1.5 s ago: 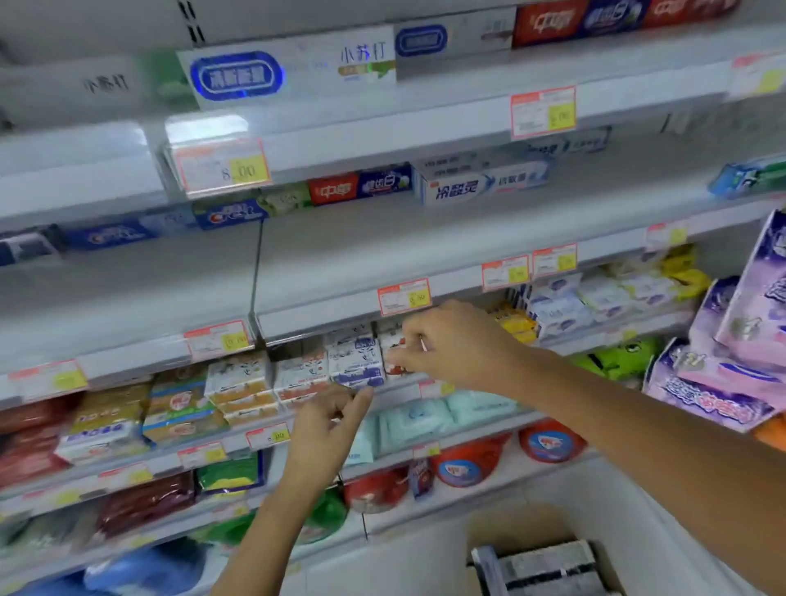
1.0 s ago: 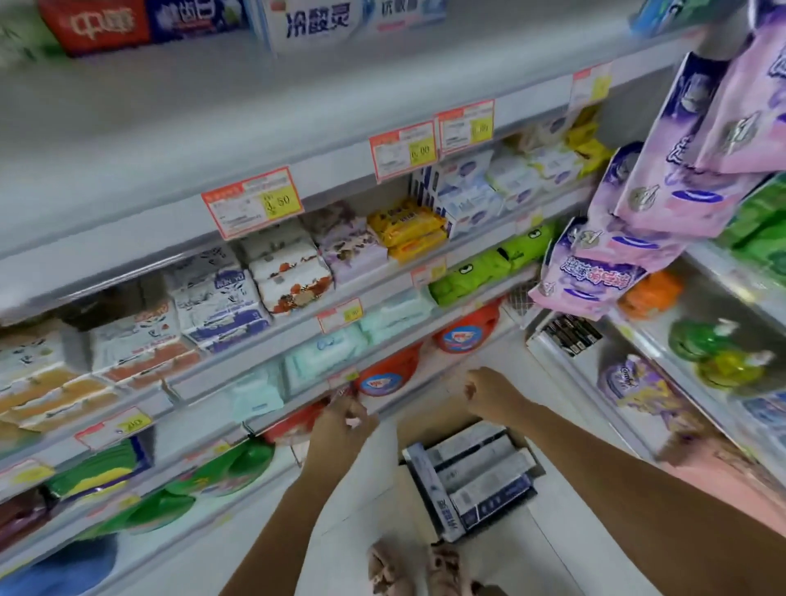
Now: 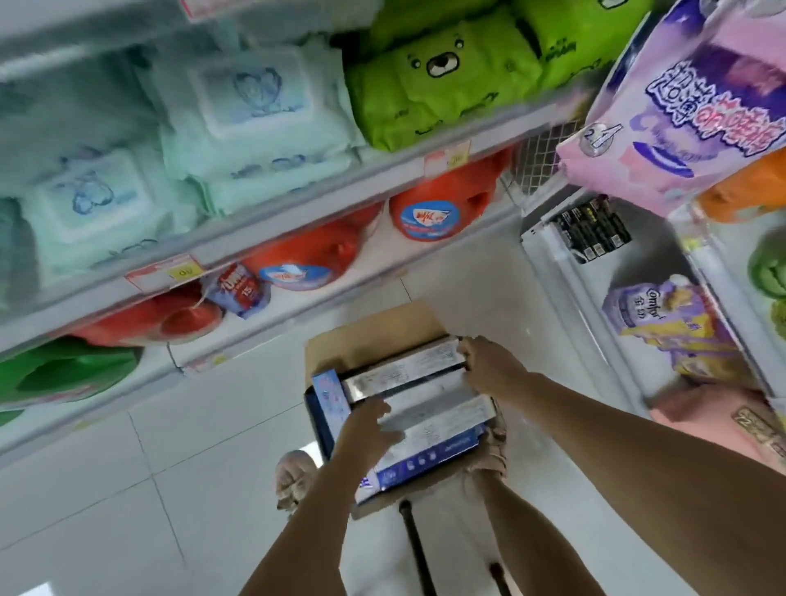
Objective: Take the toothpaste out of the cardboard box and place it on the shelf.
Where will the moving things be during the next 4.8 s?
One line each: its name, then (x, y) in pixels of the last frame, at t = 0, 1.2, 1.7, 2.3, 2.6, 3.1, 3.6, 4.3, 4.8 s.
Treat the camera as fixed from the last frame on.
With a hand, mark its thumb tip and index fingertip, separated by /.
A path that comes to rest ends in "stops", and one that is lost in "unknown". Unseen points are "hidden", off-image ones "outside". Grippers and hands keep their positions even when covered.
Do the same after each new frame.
white and green baking soda toothpaste box: (436, 429) (298, 395) (282, 416) (328, 544) hidden hidden hidden hidden hidden
white and green baking soda toothpaste box: (403, 369) (391, 379) (395, 371) (433, 397) (445, 578) hidden hidden hidden hidden
left hand: (402, 433)/(388, 408) (316, 412)/(318, 397) (263, 407)/(306, 411) (355, 518)/(350, 442) unknown
right hand: (469, 371)/(461, 348) (408, 387)/(408, 364) (421, 386)/(415, 356) (463, 456)/(408, 414) unknown

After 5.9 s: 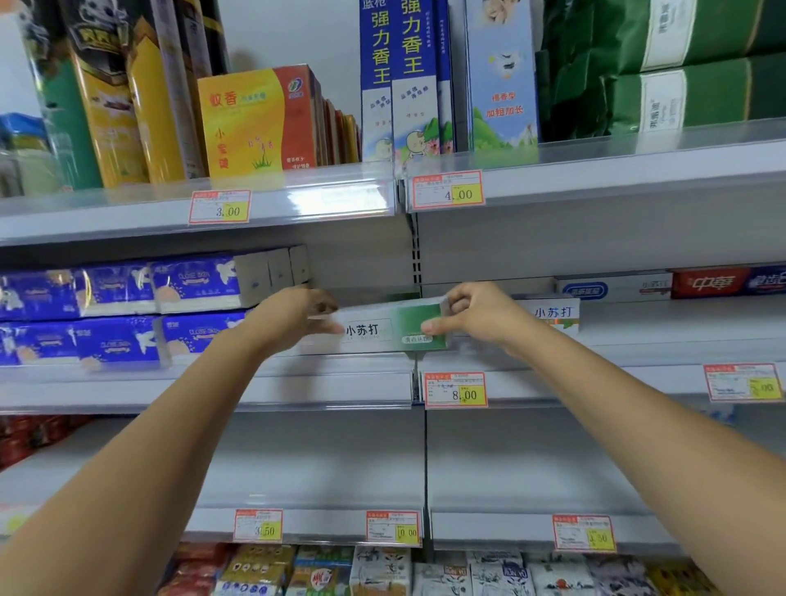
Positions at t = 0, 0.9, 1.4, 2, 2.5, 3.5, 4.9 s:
white and green baking soda toothpaste box: (372, 328) (357, 323) (353, 324) (360, 325) (357, 321) (358, 338) (358, 338)
white toothpaste box with blue oval logo: (540, 316) (497, 317) (493, 316) (498, 316) (496, 315) (514, 327) hidden
left hand: (345, 333)/(336, 304) (354, 338)/(377, 296) (345, 348)/(325, 299) (354, 344)/(345, 298) (343, 337)/(345, 290) (522, 385)/(509, 405) outside
right hand: (421, 328)/(436, 311) (479, 318)/(459, 297) (485, 319)/(462, 296) (490, 321)/(467, 295) (467, 319)/(456, 305) (511, 337)/(541, 355) outside

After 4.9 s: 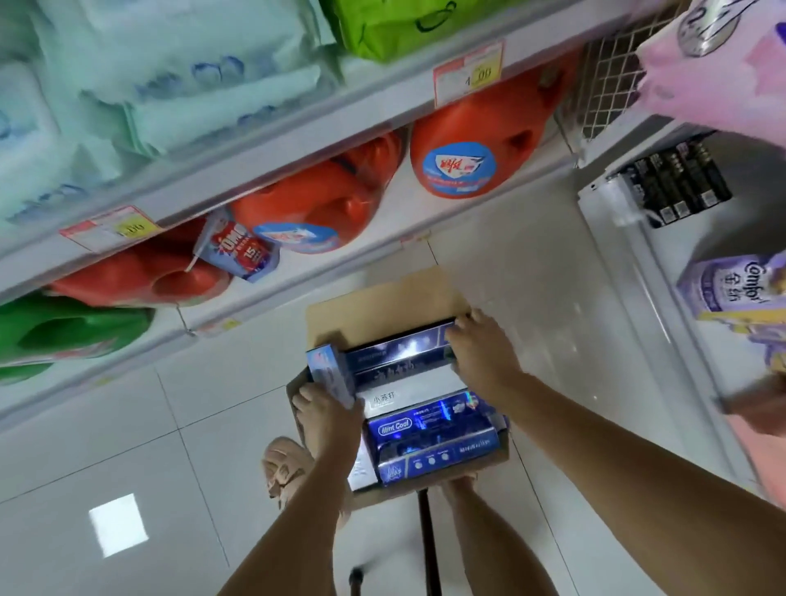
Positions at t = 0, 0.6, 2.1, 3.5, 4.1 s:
left hand: (363, 402)/(317, 397) (331, 407)/(314, 395) unknown
right hand: (459, 371)/(456, 352) (438, 409)/(429, 358) unknown

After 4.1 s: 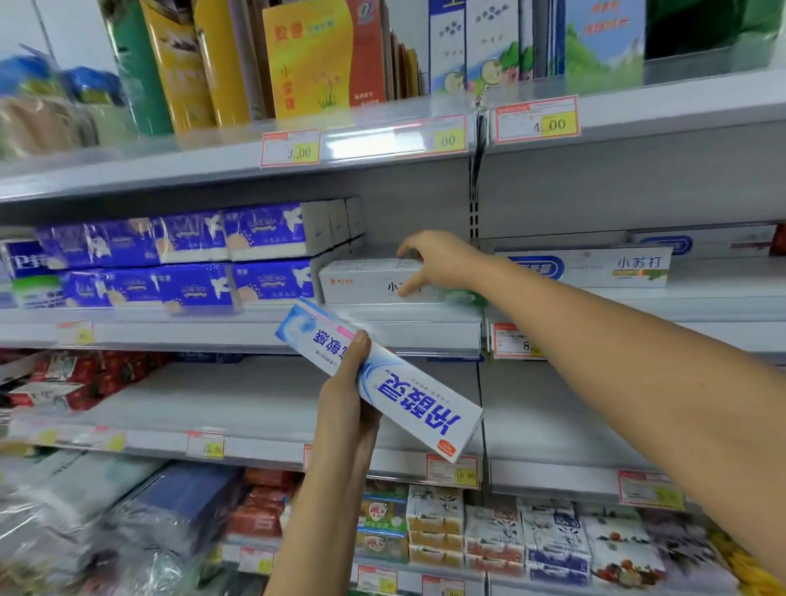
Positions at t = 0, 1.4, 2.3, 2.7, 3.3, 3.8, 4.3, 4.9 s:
white and green baking soda toothpaste box: (399, 281) (350, 269) stops
white and light blue Lengsuanling toothpaste box: (378, 379) outside outside outside (745, 391) outside (781, 405) (781, 405)
left hand: (371, 335)/(377, 338) outside (785, 446)/(720, 419) (723, 426)/(707, 419) (694, 400)/(677, 390) (734, 422)/(699, 397) outside outside
right hand: (396, 295)/(398, 254) outside outside outside outside outside outside outside

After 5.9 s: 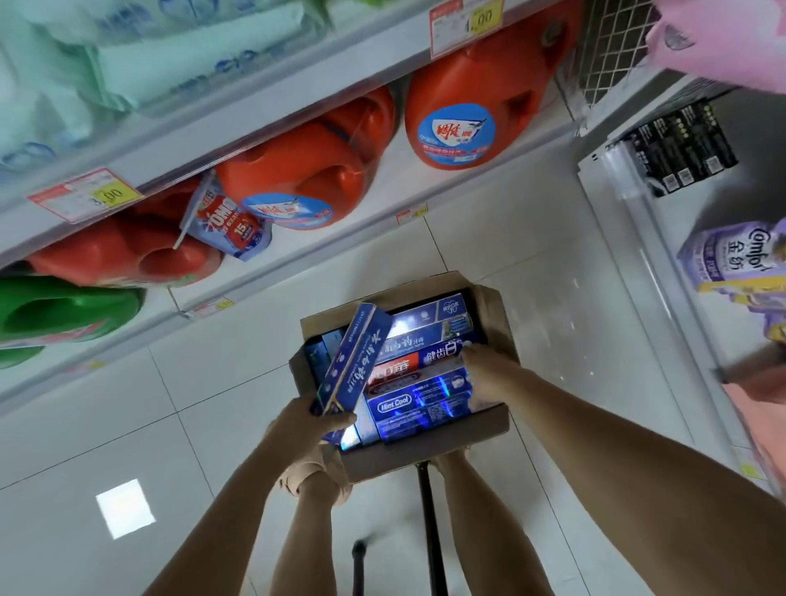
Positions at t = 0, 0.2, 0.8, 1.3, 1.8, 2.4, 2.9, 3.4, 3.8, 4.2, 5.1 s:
dark blue Yunnan Baiyao toothpaste box: (354, 362) (346, 376) (331, 394) (177, 478) hidden hidden hidden hidden hidden hidden hidden
white and shiny blue Mint Cool toothpaste box: (424, 396) (424, 396) (433, 398) (458, 411) outside hidden hidden hidden hidden hidden hidden
left hand: (358, 421)/(342, 411) (350, 430)/(337, 412) (325, 410)/(334, 423) (239, 524)/(257, 481) unknown
right hand: (468, 407)/(464, 362) (468, 402)/(461, 350) (460, 405)/(459, 344) (490, 452)/(501, 389) unknown

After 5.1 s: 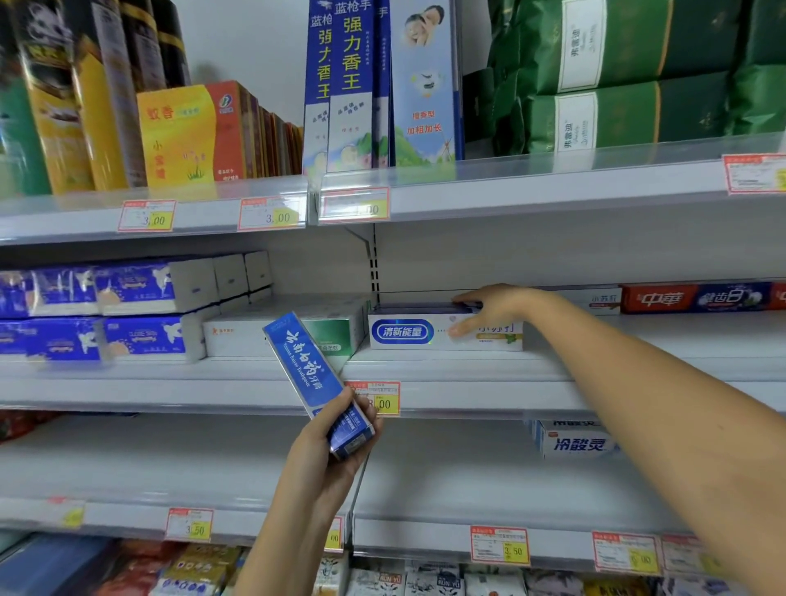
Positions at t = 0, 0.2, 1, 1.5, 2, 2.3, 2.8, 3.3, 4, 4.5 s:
dark blue Yunnan Baiyao toothpaste box: (318, 385) (321, 383) (330, 382) (298, 448) (205, 560) (131, 510) (93, 444) (89, 414) stops
white and shiny blue Mint Cool toothpaste box: (445, 332) (445, 331) (442, 331) (445, 315) (445, 315) (445, 315) hidden hidden hidden hidden
left hand: (354, 392)/(359, 386) (358, 392)/(362, 387) (365, 391)/(370, 388) (322, 459)/(341, 464) (214, 568)/(236, 566) (119, 516)/(157, 522) (40, 482)/(34, 475) (30, 483)/(30, 480) (39, 481)/(30, 479) (105, 590)/outside
right hand: (444, 330)/(454, 298) (446, 332)/(455, 298) (508, 348)/(521, 335) (410, 361)/(413, 358) outside (171, 523)/(185, 516) (112, 441)/(125, 440) (106, 422)/(136, 411) (112, 432)/(113, 427) (123, 539)/(137, 562)

